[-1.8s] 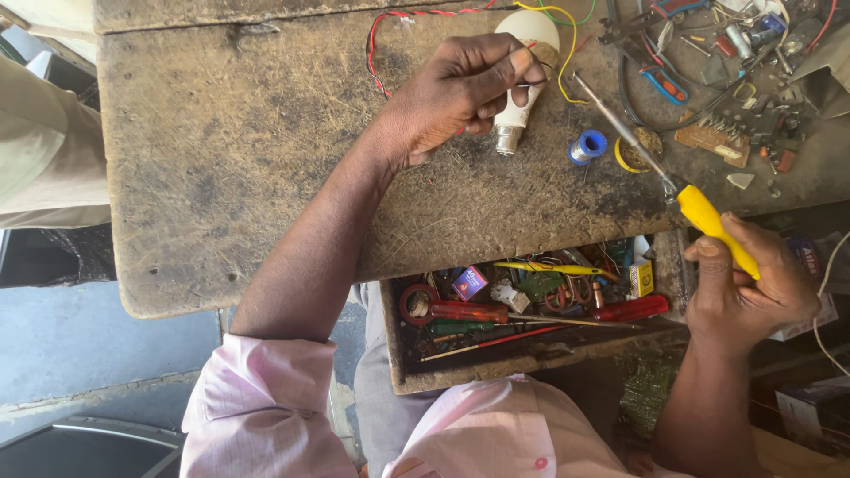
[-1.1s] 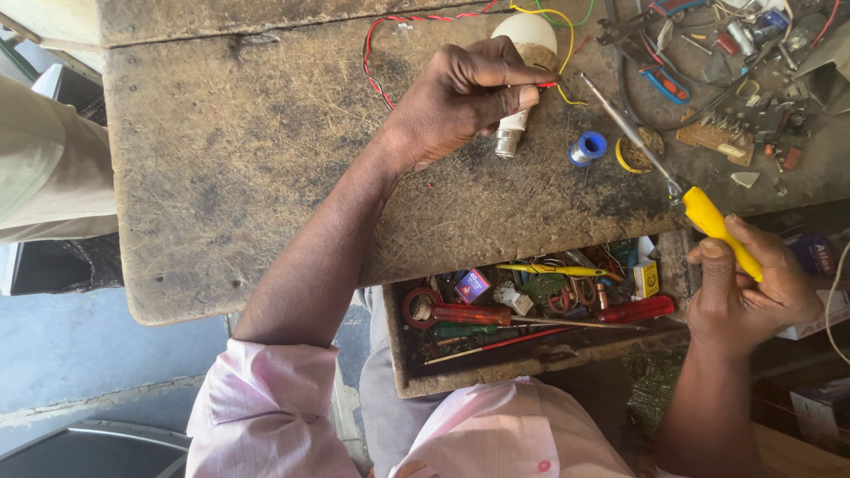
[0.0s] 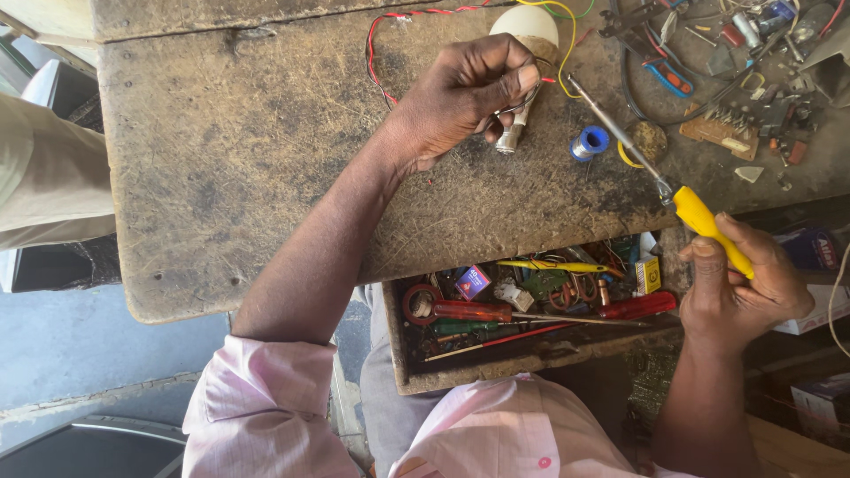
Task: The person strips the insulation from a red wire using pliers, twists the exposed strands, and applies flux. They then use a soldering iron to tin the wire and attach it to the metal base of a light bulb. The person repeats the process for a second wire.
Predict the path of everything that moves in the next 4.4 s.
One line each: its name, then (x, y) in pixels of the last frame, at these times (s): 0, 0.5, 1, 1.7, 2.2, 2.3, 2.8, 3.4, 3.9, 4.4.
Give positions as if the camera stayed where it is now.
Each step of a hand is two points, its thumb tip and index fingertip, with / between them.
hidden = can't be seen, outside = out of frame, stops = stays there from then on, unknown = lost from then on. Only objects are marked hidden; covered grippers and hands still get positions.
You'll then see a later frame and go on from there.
yellow-handled soldering iron: (684, 200) (675, 199) (676, 198) (672, 196) (670, 196) (669, 197) (666, 198) stops
left hand: (533, 79)/(530, 97) (533, 82)/(536, 95) (534, 81)/(537, 92) (536, 86)/(536, 99) (537, 94)/(539, 97) (537, 94)/(540, 99) stops
right hand: (702, 235)/(722, 223) (698, 230)/(712, 219) (696, 232)/(714, 220) (692, 235)/(713, 223) (687, 232)/(711, 223) stops

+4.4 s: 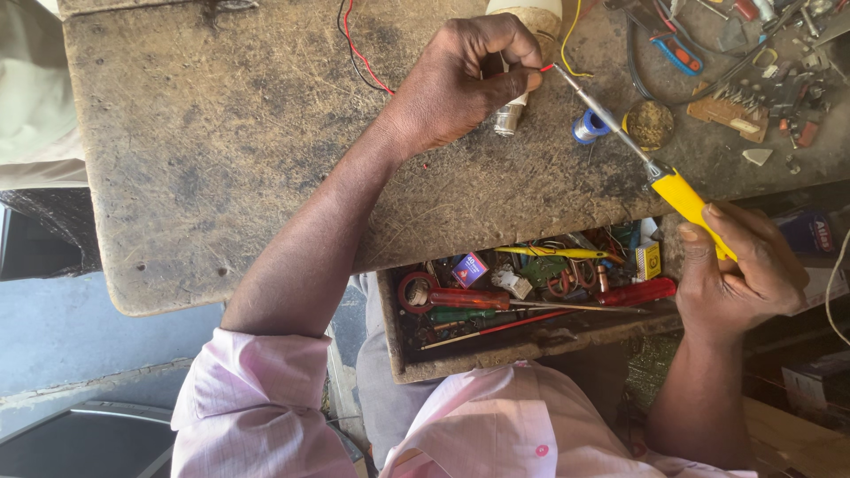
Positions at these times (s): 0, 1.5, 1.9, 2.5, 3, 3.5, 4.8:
right hand: (687, 221)/(711, 210) (700, 215)/(724, 206) stops

